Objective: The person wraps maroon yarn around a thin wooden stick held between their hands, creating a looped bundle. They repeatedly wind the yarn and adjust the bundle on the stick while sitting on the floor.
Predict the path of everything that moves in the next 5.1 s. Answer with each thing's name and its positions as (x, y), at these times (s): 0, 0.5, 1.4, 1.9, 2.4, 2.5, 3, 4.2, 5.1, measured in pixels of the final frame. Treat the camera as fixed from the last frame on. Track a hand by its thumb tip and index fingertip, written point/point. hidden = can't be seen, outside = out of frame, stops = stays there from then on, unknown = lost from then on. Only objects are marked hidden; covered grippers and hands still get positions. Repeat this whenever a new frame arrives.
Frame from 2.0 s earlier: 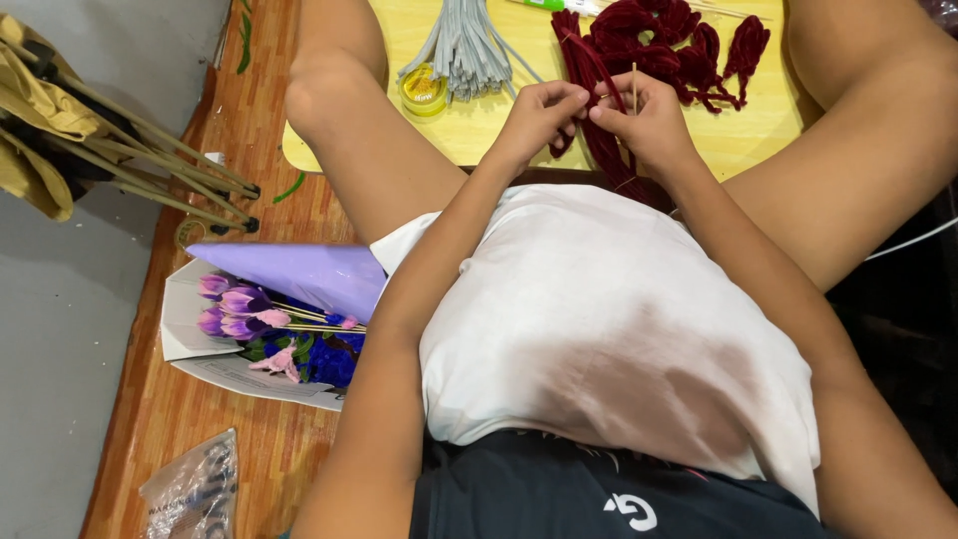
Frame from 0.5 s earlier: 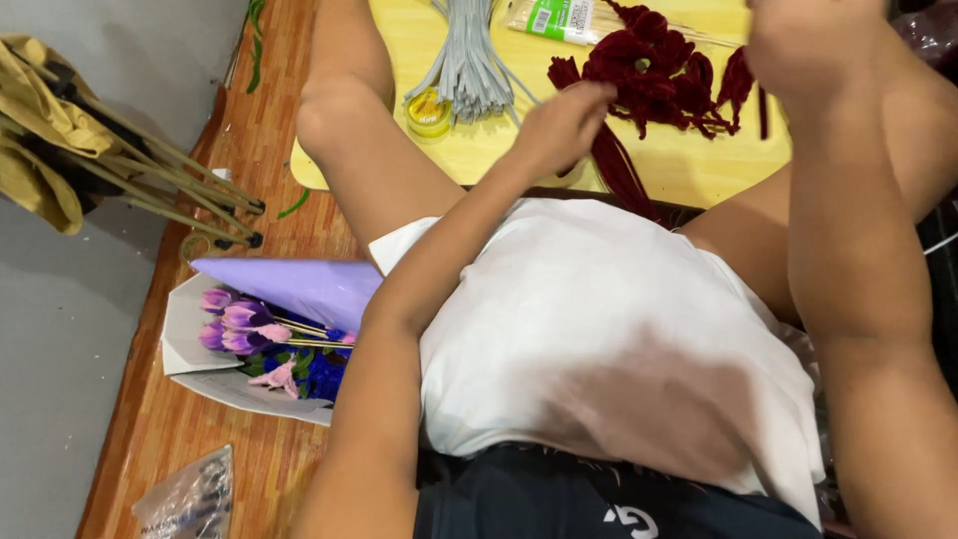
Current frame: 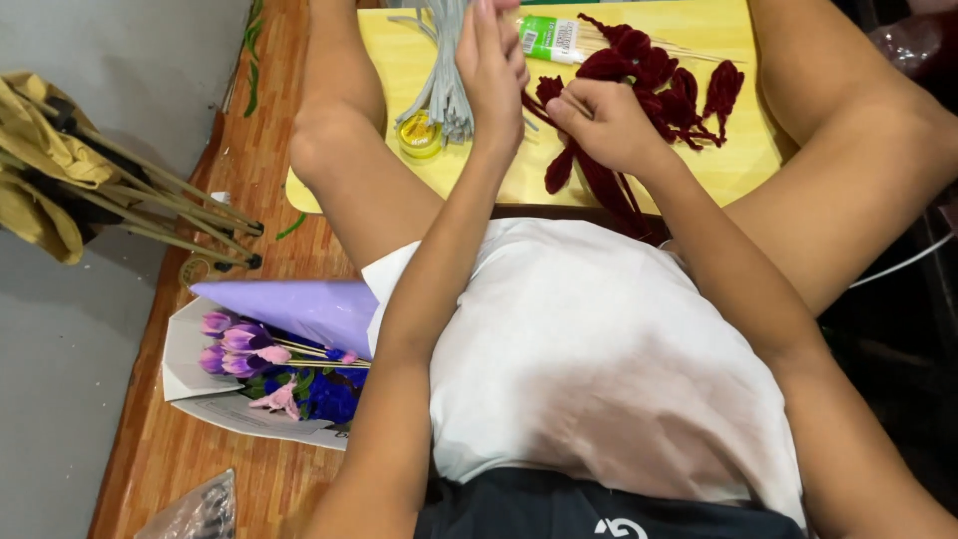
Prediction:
thin wooden stick: (578, 105) (640, 89) (631, 93) (615, 105) (608, 109) (610, 111) hidden (599, 118) (631, 99)
maroon pipe cleaner: (536, 108) (561, 71) (581, 83) (578, 87) (587, 98) (590, 100) (542, 110) (487, 119) (582, 100)
left hand: (492, 8)/(519, 19) (559, 79)/(592, 72) (583, 91)/(592, 110) (579, 95)/(588, 114) (582, 103)/(578, 128) (587, 98)/(592, 121) (522, 48)/(539, 62) (368, 54)/(380, 59) (574, 89)/(574, 109)
right hand: (551, 102)/(569, 125) (601, 64)/(598, 61) (587, 71)/(589, 66) (588, 78)/(582, 79) (598, 95)/(600, 97) (606, 102)/(605, 102) (547, 120)/(545, 145) (579, 122)/(591, 151) (589, 104)/(594, 97)

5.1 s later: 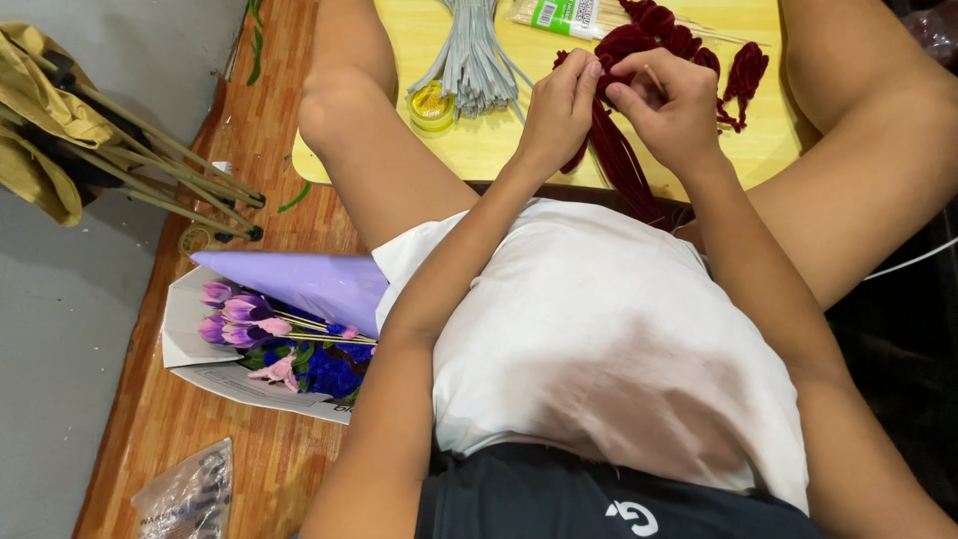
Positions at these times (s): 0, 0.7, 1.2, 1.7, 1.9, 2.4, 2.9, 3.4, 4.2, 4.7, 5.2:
thin wooden stick: (654, 79) (664, 80) (608, 85) (589, 89) (592, 90) (599, 93) (605, 96) (607, 89) (598, 90) (592, 92) (632, 89)
maroon pipe cleaner: (603, 78) (615, 78) (580, 70) (563, 78) (572, 88) (636, 79) (688, 153) (689, 156) (704, 183) (552, 96) (564, 101)
left hand: (596, 66)/(594, 87) (610, 78)/(618, 97) (566, 51)/(580, 49) (535, 44)/(556, 42) (559, 47)/(580, 44) (628, 84)/(650, 87) (680, 148)/(691, 157) (680, 156)/(688, 167) (696, 188)/(697, 201) (494, 43)/(506, 46) (544, 52)/(560, 57)
right hand: (610, 83)/(616, 76) (626, 71)/(625, 71) (604, 86)/(601, 84) (583, 104)/(588, 90) (583, 108)/(584, 99) (596, 79)/(596, 82) (599, 81)/(602, 112) (604, 76)/(602, 109) (658, 58)/(646, 78) (587, 95)/(590, 115) (602, 81)/(609, 100)

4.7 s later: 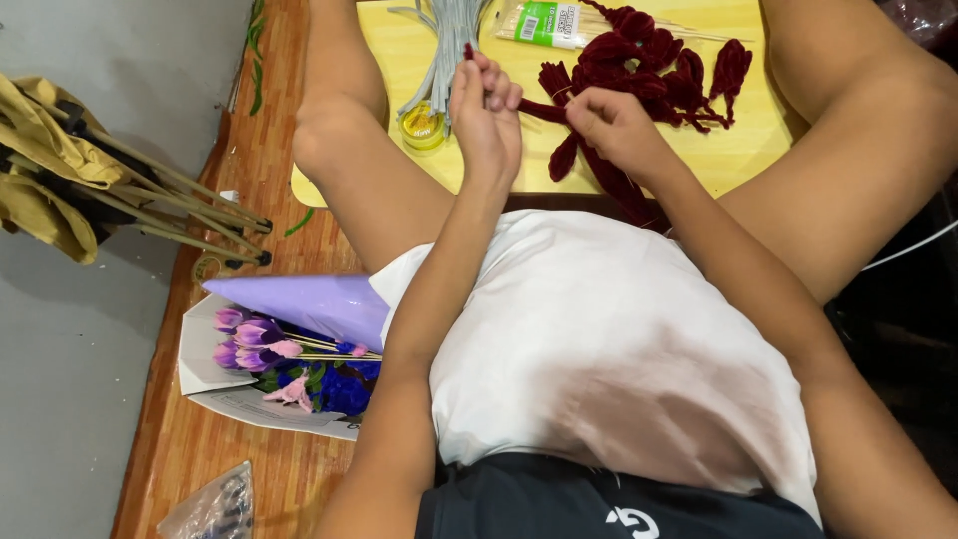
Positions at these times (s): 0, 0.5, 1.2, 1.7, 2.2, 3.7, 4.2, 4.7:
thin wooden stick: (575, 102) (614, 96) (639, 96) (597, 116) (600, 121) (591, 136) (618, 115) (633, 110)
maroon pipe cleaner: (536, 109) (548, 113) (588, 107) (572, 127) (573, 132) (560, 93) (567, 86) (563, 133)
left hand: (476, 62)/(487, 64) (525, 67)/(541, 71) (591, 98)/(602, 119) (579, 122)/(561, 145) (574, 129)/(562, 145) (543, 77)/(559, 77) (548, 76)/(569, 75) (549, 83)/(586, 105)
right hand: (570, 106)/(574, 125) (584, 91)/(592, 108) (594, 85)/(608, 98) (576, 120)/(586, 120) (578, 114)/(585, 122) (575, 109)/(580, 115) (583, 96)/(593, 93) (583, 125)/(598, 124)

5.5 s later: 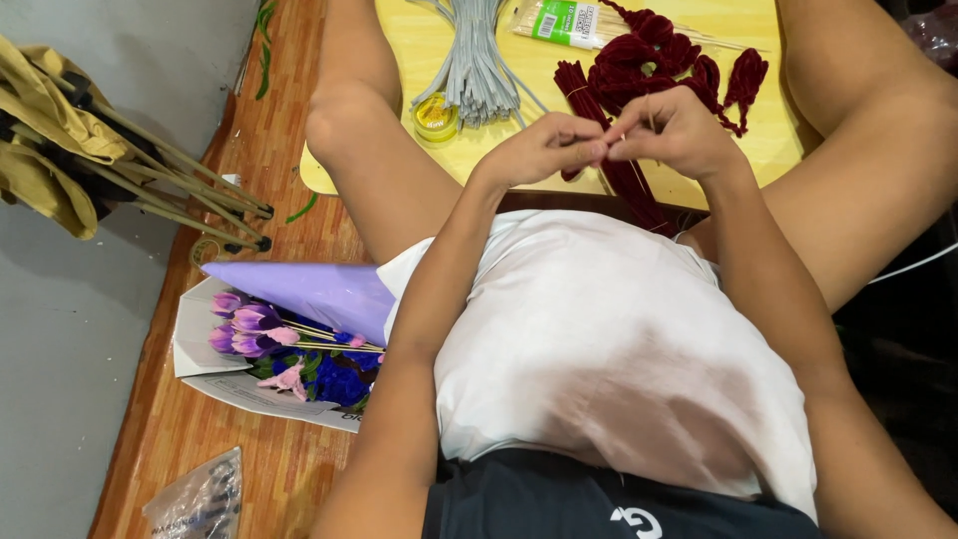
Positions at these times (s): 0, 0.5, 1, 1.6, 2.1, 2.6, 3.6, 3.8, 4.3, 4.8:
thin wooden stick: (653, 123) (627, 123) (620, 119) (611, 113) (643, 102) (609, 125) (632, 109) (630, 111) (640, 107) (638, 116)
maroon pipe cleaner: (602, 142) (556, 89) (594, 129) (569, 96) (571, 100) (551, 100) (572, 93) (570, 96) (576, 112) (585, 117)
maroon pipe cleaner: hidden hidden (693, 140) (599, 99) (630, 116) (568, 106) (579, 87) stops
left hand: (608, 150)/(590, 172) (562, 85)/(572, 104) (605, 127)/(606, 134) (557, 73)/(569, 62) (576, 91)/(587, 87) (551, 77)/(553, 69) (575, 96)/(580, 88) (575, 95)/(596, 77) (583, 98)/(602, 87) (586, 91)/(610, 98)
right hand: (609, 146)/(608, 141) (604, 141)/(620, 150) (737, 29)/(726, 46) (580, 123)/(586, 127) (606, 98)/(603, 105) (587, 116)/(591, 116) (594, 102)/(603, 113) (590, 106)/(601, 116) (604, 100)/(603, 112) (600, 100)/(603, 111)

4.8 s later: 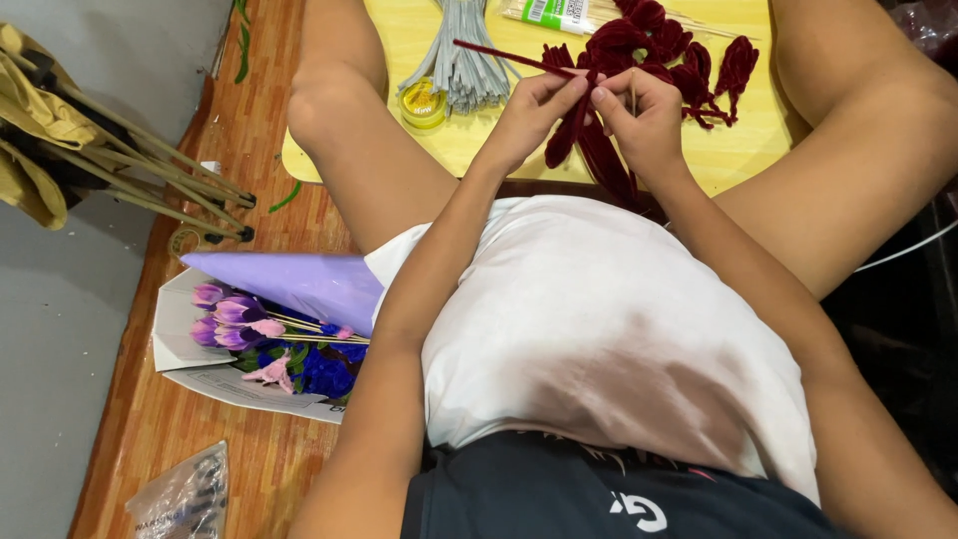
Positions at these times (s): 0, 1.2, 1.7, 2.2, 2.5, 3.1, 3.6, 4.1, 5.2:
thin wooden stick: (633, 105) (615, 126) (646, 106) (679, 84) (718, 80) (676, 86) (666, 89) (774, 58) (588, 140)
maroon pipe cleaner: (576, 76) (566, 82) (564, 46) (579, 79) (589, 76) (613, 119) (615, 126) (661, 78) (576, 124)
left hand: (581, 78)/(605, 86) (564, 81)/(576, 97) (563, 93)/(562, 112) (534, 73)/(553, 87) (518, 66)/(534, 86) (599, 107)/(579, 129) (615, 132)/(598, 130) (617, 115)/(603, 131) (571, 121)/(575, 140)
right hand: (595, 88)/(597, 99) (598, 91)/(569, 90) (629, 68)/(609, 67) (651, 52)/(637, 54) (699, 33)/(683, 34) (634, 67)/(634, 49) (629, 73)/(628, 72) (754, 26)/(747, 37) (582, 129)/(579, 117)

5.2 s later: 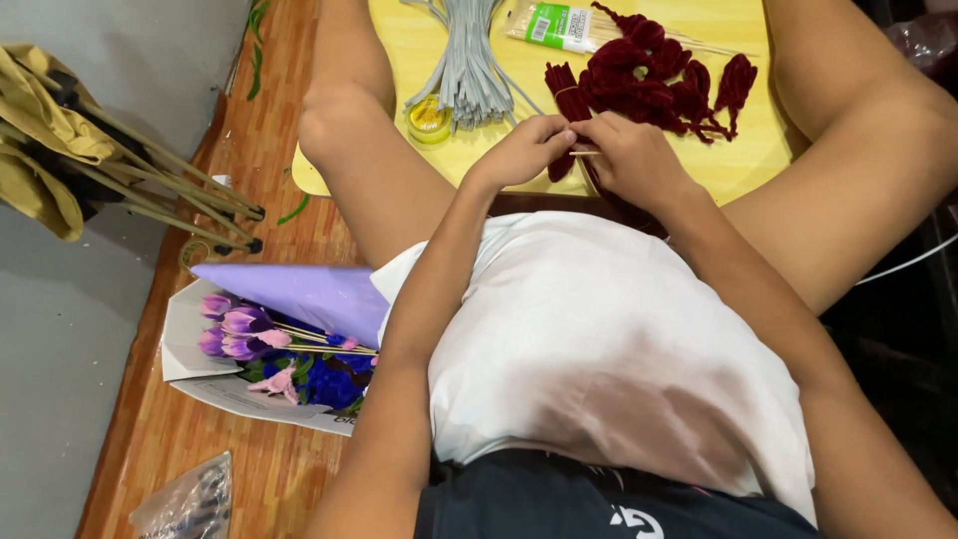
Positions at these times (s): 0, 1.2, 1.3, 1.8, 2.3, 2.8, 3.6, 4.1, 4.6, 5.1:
thin wooden stick: (588, 153) (601, 137) (616, 131) (611, 149) (624, 125) (621, 126) (626, 134) (623, 137) (652, 106) (643, 136)
maroon pipe cleaner: (576, 138) (587, 132) (592, 125) (591, 140) (598, 122) (590, 122) (594, 117) (604, 158) (592, 95) (557, 96)
left hand: (572, 135)/(577, 153) (585, 130)/(588, 123) (593, 120)/(594, 115) (585, 142)/(593, 137) (586, 130)/(590, 128) (573, 124)/(584, 118) (588, 122)/(593, 116) (571, 169)/(571, 163) (566, 123)/(558, 107) (524, 78)/(520, 77)
right hand: (583, 142)/(580, 131) (592, 128)/(597, 128) (604, 120)/(600, 130) (599, 134)/(601, 137) (606, 133)/(596, 134) (611, 127)/(608, 119) (618, 111)/(603, 104) (610, 137)/(614, 133) (630, 108)/(619, 112) (617, 117)/(604, 123)

